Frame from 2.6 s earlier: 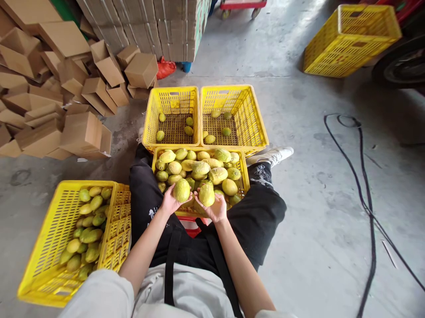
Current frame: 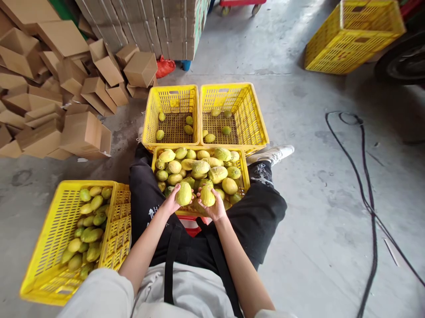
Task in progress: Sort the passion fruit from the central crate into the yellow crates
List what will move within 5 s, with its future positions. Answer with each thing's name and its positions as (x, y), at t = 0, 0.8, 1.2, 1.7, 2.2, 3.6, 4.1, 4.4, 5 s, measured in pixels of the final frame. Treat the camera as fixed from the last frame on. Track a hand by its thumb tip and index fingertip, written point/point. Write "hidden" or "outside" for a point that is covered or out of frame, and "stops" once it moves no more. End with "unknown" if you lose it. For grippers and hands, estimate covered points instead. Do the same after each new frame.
yellow oval fruit: (207, 196) (207, 197) (206, 196) (208, 195) (206, 198) (206, 192) (231, 125) (216, 117) (216, 117)
yellow-green oval fruit: (183, 194) (183, 192) (183, 192) (182, 190) (183, 192) (184, 190) (183, 190) (182, 192) (181, 130)
left hand: (180, 184)/(188, 186) (178, 184)/(185, 186) (179, 184)/(187, 185) (177, 184)/(184, 183) (179, 185)/(186, 183) (177, 184)/(183, 183) (175, 183)/(183, 182) (177, 183)/(184, 183) (155, 131)/(178, 129)
right hand: (211, 189)/(206, 185) (210, 189)/(205, 187) (210, 189)/(206, 184) (212, 190)/(205, 185) (210, 191)/(205, 186) (213, 190)/(204, 184) (251, 142)/(236, 133) (241, 169)/(232, 160) (241, 195)/(234, 187)

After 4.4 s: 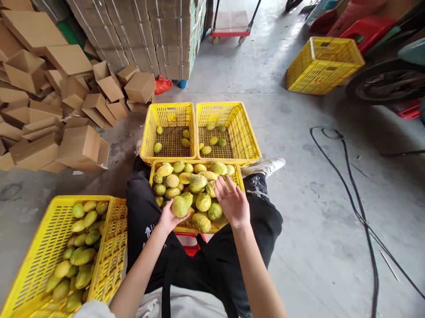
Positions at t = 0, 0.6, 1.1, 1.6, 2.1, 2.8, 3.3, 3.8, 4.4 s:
yellow-green oval fruit: (180, 206) (179, 146) (167, 144) stops
bumpy green fruit: (201, 222) (201, 222) (201, 222) (201, 222) (202, 221) (208, 215) (214, 213) (217, 213) (209, 211)
ridged yellow-green fruit: (187, 198) (187, 198) (187, 198) (187, 198) (187, 198) (187, 198) (187, 196) (180, 208) (173, 203)
left hand: (175, 197)/(182, 198) (156, 150)/(177, 148) (187, 210)/(185, 201) (176, 210)/(177, 201) (181, 214)/(173, 203) (189, 204)/(186, 194) (190, 205)/(185, 193) (175, 205)/(184, 199) (166, 197)/(174, 193)
right hand: (238, 185)/(228, 176) (238, 211)/(232, 202) (225, 210)/(221, 205) (214, 212)/(212, 209) (212, 210)/(210, 209) (213, 208)/(207, 205) (220, 205)/(209, 203) (223, 209)/(216, 201) (216, 207)/(211, 202)

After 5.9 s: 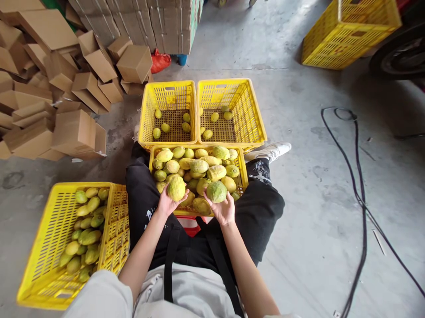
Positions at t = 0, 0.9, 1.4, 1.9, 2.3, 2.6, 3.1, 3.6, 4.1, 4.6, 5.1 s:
bumpy green fruit: (216, 192) (214, 194) (215, 197) (210, 195) (209, 198) (209, 195) (213, 197) (210, 194) (215, 194) (210, 196) (210, 193)
right hand: (226, 191)/(217, 183) (224, 191)/(214, 185) (222, 192)/(215, 187) (220, 193)/(210, 185) (217, 194)/(209, 187) (219, 192)/(209, 185) (219, 194)/(212, 187) (219, 193)/(210, 184) (223, 193)/(214, 184) (217, 195)/(210, 186) (221, 192)/(213, 182)

